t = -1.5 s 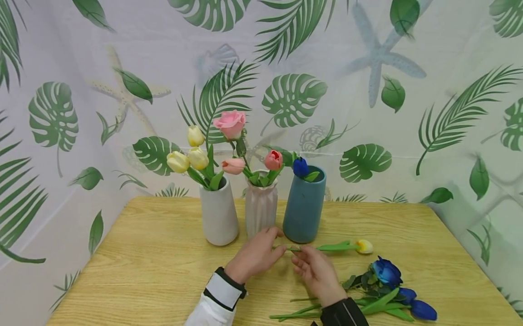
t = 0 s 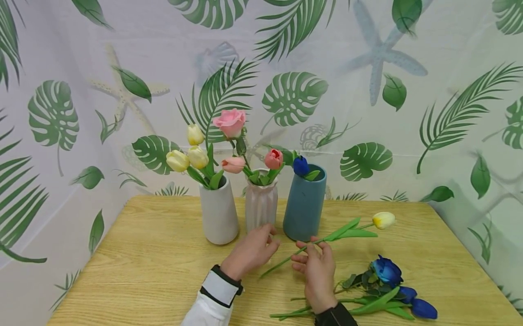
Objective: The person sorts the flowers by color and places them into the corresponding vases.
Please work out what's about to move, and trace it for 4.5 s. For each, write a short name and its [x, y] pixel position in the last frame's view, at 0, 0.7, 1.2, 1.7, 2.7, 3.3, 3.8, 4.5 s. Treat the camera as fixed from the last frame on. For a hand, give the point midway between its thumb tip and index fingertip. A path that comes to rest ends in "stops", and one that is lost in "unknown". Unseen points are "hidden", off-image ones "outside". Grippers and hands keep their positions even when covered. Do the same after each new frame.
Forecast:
yellow tulip: [331, 238] [347, 231] [345, 257] [296, 250] [246, 150] [215, 173] stops
left hand: [285, 232] [277, 229] [241, 229] [219, 199] [227, 196] stops
right hand: [315, 233] [316, 230] [306, 230] [268, 211] [238, 159] [239, 188] [239, 210] [263, 254]

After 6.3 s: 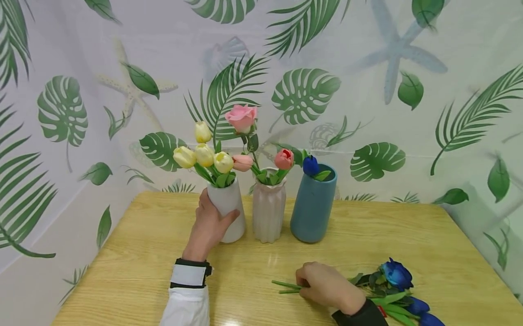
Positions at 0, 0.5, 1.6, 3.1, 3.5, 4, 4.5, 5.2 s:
blue tulip: [374, 300] [371, 288] [360, 272] [350, 242] [355, 234] [382, 234] [417, 257] [410, 228]
left hand: [233, 196] [233, 195] [233, 196] [234, 196] [234, 196] [238, 225] [278, 241] [310, 204]
right hand: [305, 282] [303, 266] [304, 258] [316, 230] [323, 228] [340, 221] [370, 215] [364, 191]

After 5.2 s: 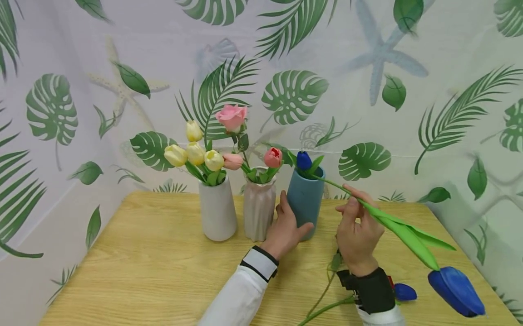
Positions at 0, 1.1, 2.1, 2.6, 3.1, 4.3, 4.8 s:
blue tulip: [392, 224] [303, 147] stops
blue rose: [336, 263] [336, 263] [336, 263] [336, 263] [345, 248] [337, 247] [331, 245]
left hand: [300, 203] [298, 206] [294, 218] [293, 219] [294, 222] [298, 230] [298, 230]
right hand: [350, 189] [322, 206] [319, 256] [324, 265] [334, 260] [336, 258] [333, 251]

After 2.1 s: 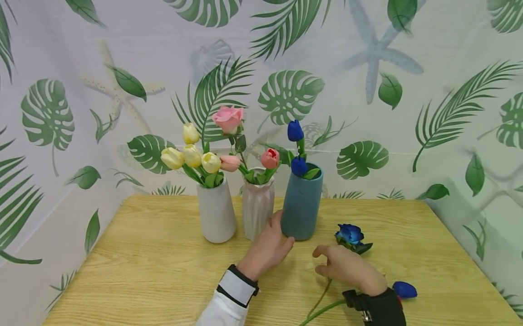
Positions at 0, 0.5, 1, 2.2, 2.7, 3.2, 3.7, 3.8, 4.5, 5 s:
blue rose: [346, 246] [346, 246] [343, 248] [333, 245] [328, 243] [330, 231] [352, 215] [357, 214] [396, 232] [388, 200]
left hand: [293, 218] [291, 219] [293, 222] [297, 230] [297, 230] [295, 229] [294, 228] [294, 228] [294, 218] [301, 202]
right hand: [318, 256] [323, 264] [334, 260] [336, 257] [333, 250] [332, 237] [337, 219] [340, 216] [362, 205] [358, 177]

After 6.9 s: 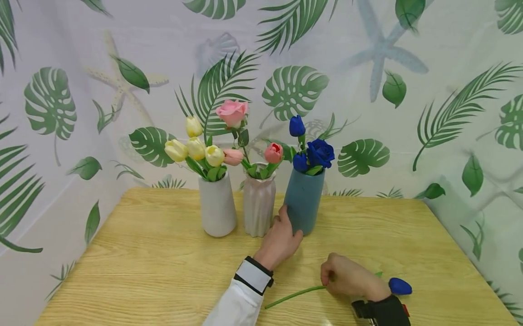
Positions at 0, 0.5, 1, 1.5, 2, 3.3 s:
blue tulip: [337, 284] [336, 279] [334, 266] [324, 251] [333, 239] [390, 234]
right hand: [328, 275] [325, 270] [324, 263] [318, 244] [318, 228] [348, 223]

